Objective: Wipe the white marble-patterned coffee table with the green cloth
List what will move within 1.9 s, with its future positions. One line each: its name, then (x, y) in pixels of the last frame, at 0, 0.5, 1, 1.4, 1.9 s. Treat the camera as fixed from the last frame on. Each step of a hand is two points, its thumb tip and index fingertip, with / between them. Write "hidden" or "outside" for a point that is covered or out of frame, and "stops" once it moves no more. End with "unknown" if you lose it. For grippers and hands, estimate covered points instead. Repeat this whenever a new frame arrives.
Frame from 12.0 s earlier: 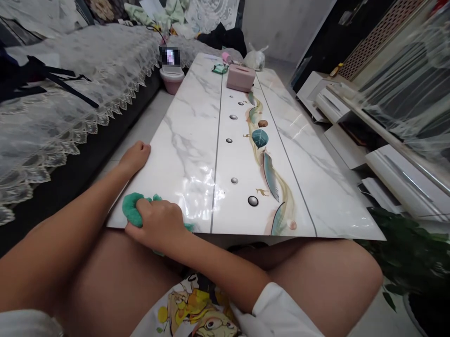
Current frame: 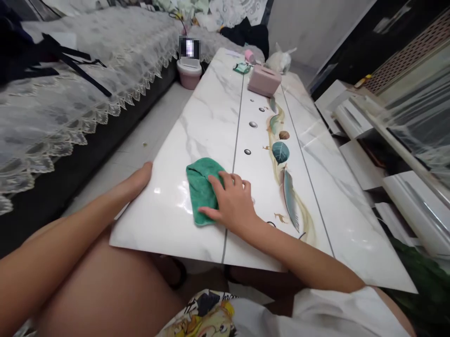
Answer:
green cloth: (207, 190) (220, 189) (260, 109) (246, 182) (235, 186)
right hand: (200, 205)/(208, 178) (238, 185)/(238, 185) (313, 103)/(300, 108) (297, 206)/(289, 204) (239, 191)/(239, 171)

